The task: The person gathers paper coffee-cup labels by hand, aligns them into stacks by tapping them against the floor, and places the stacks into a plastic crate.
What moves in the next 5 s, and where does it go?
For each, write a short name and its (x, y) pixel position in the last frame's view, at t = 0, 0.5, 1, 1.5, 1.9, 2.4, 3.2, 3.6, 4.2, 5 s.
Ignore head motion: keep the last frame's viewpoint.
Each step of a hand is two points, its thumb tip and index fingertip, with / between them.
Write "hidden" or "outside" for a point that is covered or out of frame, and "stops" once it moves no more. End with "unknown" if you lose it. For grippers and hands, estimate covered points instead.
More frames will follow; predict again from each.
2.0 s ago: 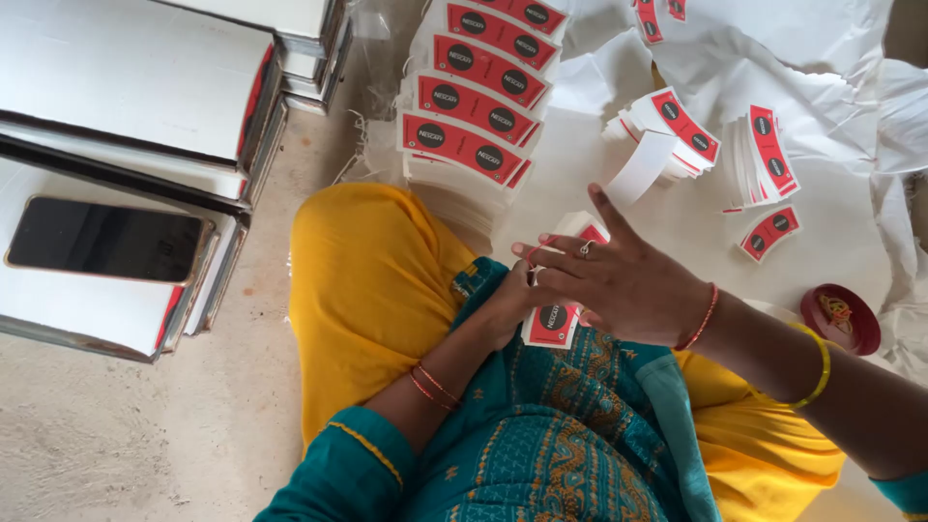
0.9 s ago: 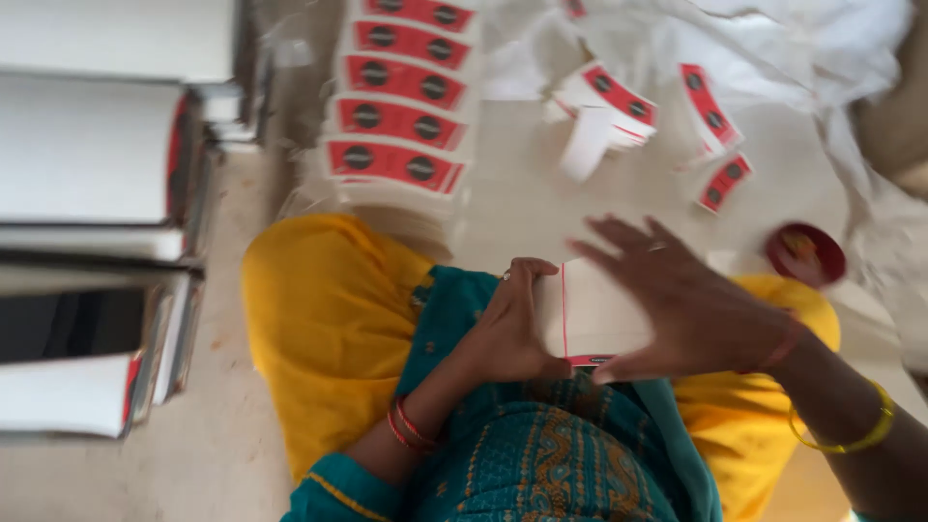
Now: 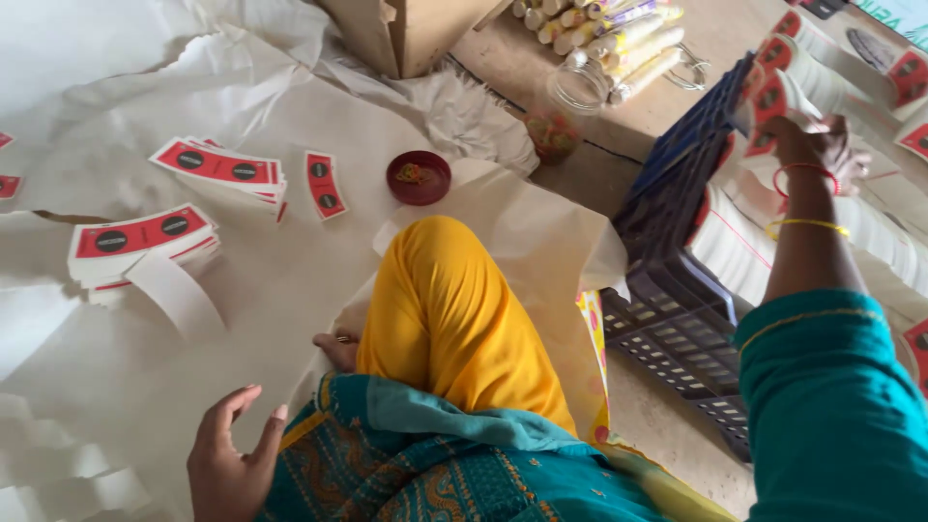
stack of red Nescafe cup labels: (776, 113) (790, 94) hidden hidden hidden hidden hidden hidden hidden hidden
stack of red Nescafe cup labels: (222, 171) (222, 171) (222, 171) (222, 171) (225, 180) (218, 185) (233, 166) (188, 156) outside outside
left hand: (277, 411)/(249, 392) (261, 424)/(235, 407) (258, 443)/(235, 427) (280, 424)/(253, 405) (277, 237)/(261, 253) (237, 194)/(231, 232) (237, 183)/(240, 212) (196, 189)/(199, 195) outside outside
right hand: (759, 132)/(815, 123) (794, 99)/(841, 103) unknown

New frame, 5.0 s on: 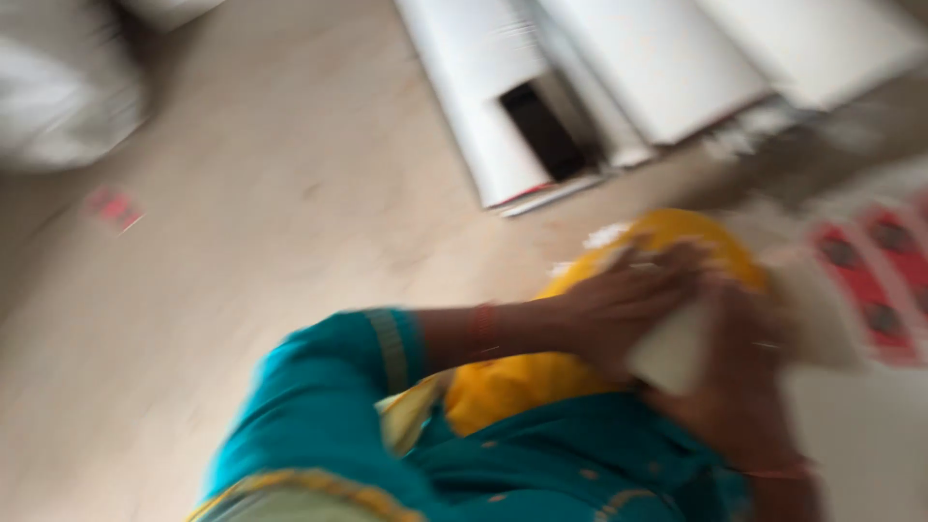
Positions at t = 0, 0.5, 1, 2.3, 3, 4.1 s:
stack of red Nescafe cup labels: (674, 345) (642, 316) (660, 334) (661, 291) (665, 323) (661, 324)
left hand: (643, 382)/(708, 274) (610, 353)/(667, 244) (618, 373)/(672, 256) (644, 373)/(634, 226) (646, 376)/(687, 249) (638, 368)/(694, 253)
right hand: (643, 386)/(721, 280) (609, 359)/(672, 251) (653, 388)/(686, 266) (662, 360)/(738, 224) (635, 378)/(706, 267) (631, 376)/(712, 266)

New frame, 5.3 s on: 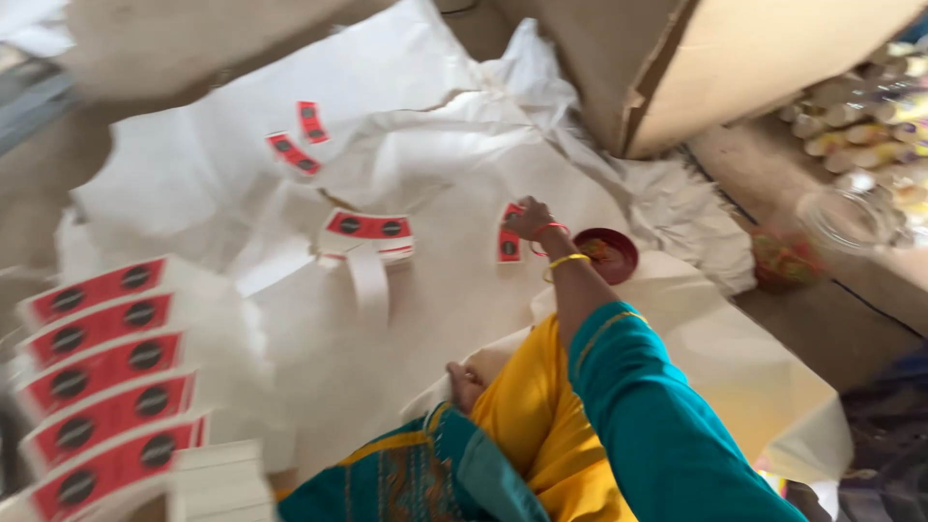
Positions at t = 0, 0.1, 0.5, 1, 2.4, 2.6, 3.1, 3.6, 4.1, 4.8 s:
stack of red Nescafe cup labels: (220, 486) (303, 452) (362, 474) (350, 467) (326, 487) (337, 467) (335, 454) (343, 459) (345, 468) (346, 458)
single red Nescafe cup label: (510, 232) (507, 229) (507, 236) (478, 253) outside (297, 509) (292, 495) (303, 507) hidden hidden
single cup label with white back: (370, 283) (370, 283) (370, 283) (370, 283) (370, 283) (370, 283) (345, 288) (263, 450) (304, 506) (357, 436)
left hand: (324, 475)/(335, 445) (353, 451)/(366, 431) (355, 492)/(373, 479) (343, 475)/(369, 459) (303, 493)/(339, 435) (314, 488)/(343, 434) (315, 476)/(338, 427) (322, 483)/(326, 437) (321, 483)/(324, 437) (320, 475)/(344, 429)
right hand: (502, 223)/(520, 203) (504, 222)/(522, 194) (506, 237)/(518, 203) (491, 229)/(506, 215) (284, 464)/(272, 417) (313, 336)/(314, 310) (356, 299)/(352, 286) (278, 480)/(263, 459) (271, 507)/(265, 450) (328, 382)/(325, 374)

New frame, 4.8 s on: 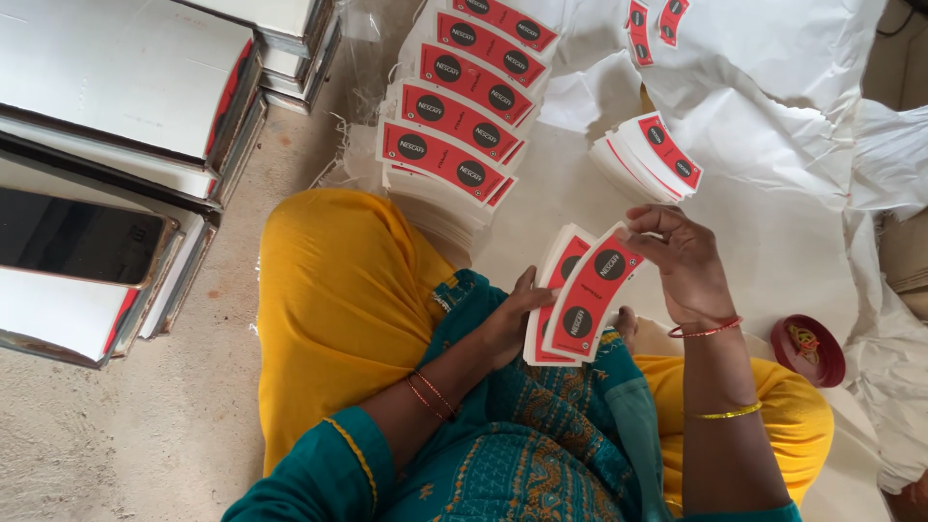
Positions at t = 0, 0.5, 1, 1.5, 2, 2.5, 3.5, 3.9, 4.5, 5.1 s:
stack of red Nescafe cup labels: (558, 297) (572, 307) (545, 356) (509, 397) (540, 389) (569, 369) (579, 409) (534, 383) (353, 293) (292, 289)
single cup label with white back: (592, 293) (576, 305) (541, 364) (478, 439) (523, 412) (567, 368) (566, 430) (509, 412) hidden hidden
thin red rubber band: hidden hidden hidden hidden (790, 371) (747, 365) (596, 345) hidden hidden (282, 286)
left hand: (556, 291)/(555, 278) (568, 300)/(563, 282) (543, 370)/(535, 289) (503, 367)/(501, 344) (538, 408)/(523, 330) (567, 372)/(579, 326) (550, 438)/(581, 330) (502, 431)/(529, 296) (339, 383)/(315, 220) (104, 346)/(112, 239)
right hand: (628, 241)/(632, 234) (598, 247)/(605, 247) (753, 246)/(754, 235) (791, 361)/(791, 356) (815, 360)/(809, 363) (685, 393)/(682, 329) (662, 411)/(637, 293) (612, 333)/(597, 300) (432, 256)/(427, 234) (393, 217)/(356, 165)

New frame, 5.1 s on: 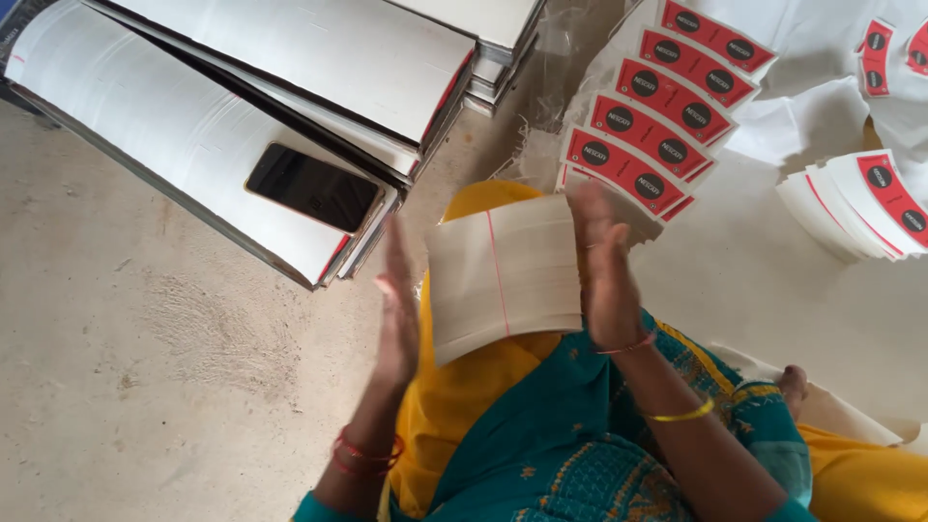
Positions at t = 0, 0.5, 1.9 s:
stack of red Nescafe cup labels: (505, 276) (499, 276) outside
left hand: (391, 286)/(394, 212) (547, 353)/(481, 234) (823, 427)/(817, 417)
right hand: (614, 225)/(577, 176) (491, 289)/(521, 219) outside

